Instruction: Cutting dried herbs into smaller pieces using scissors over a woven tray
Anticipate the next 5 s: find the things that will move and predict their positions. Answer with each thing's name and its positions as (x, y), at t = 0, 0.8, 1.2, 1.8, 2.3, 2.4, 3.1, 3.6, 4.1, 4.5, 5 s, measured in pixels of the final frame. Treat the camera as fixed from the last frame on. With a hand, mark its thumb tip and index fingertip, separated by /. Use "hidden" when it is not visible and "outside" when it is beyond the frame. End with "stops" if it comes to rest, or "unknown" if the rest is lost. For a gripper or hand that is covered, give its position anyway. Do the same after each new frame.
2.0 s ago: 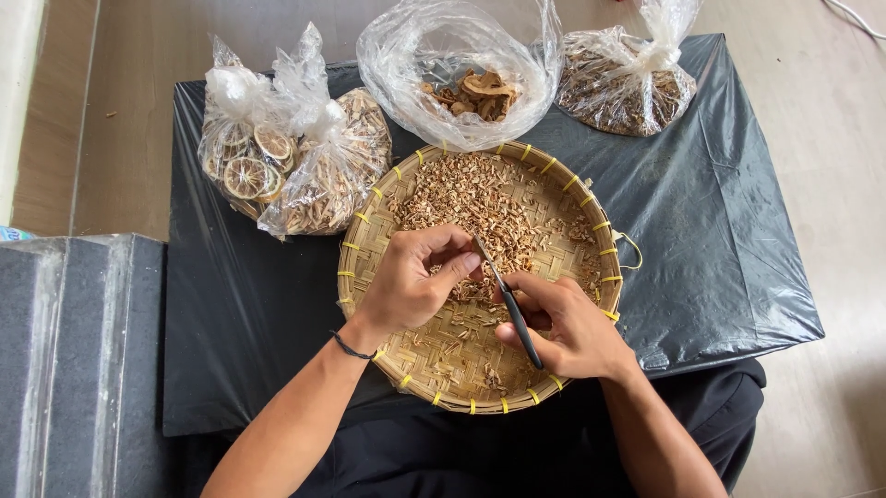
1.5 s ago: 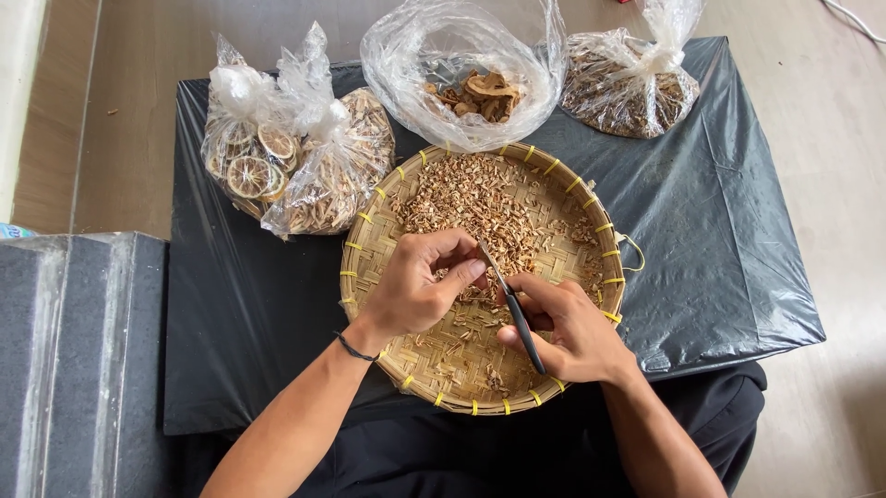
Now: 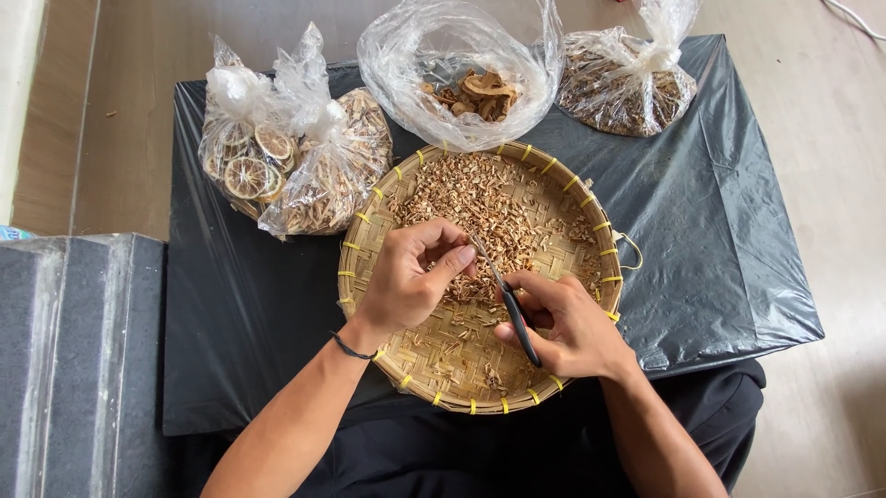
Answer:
small dried herb piece: (471, 245) (475, 248) (475, 245) (475, 248) (475, 255) (474, 252) (474, 248) (476, 249) (474, 250) stops

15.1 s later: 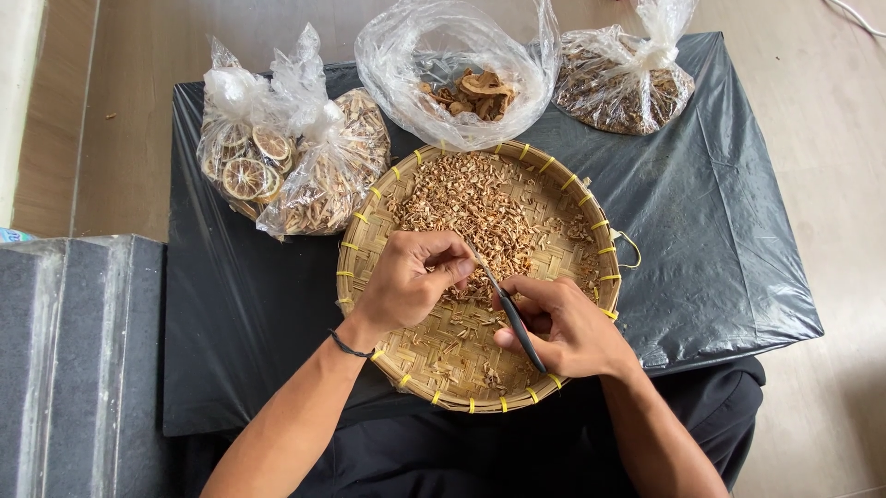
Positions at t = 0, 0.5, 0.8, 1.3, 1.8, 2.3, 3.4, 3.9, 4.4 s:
left hand: (477, 258)/(476, 280) (478, 256)/(477, 279) (469, 245)/(473, 263) (469, 250)/(475, 263) (469, 240)/(479, 262) (468, 248)/(472, 251) (476, 264)/(483, 280) (474, 263)/(479, 285) (473, 269)/(476, 293)
right hand: (494, 338)/(492, 318) (497, 330)/(487, 310) (503, 328)/(495, 304) (500, 321)/(489, 296) stops

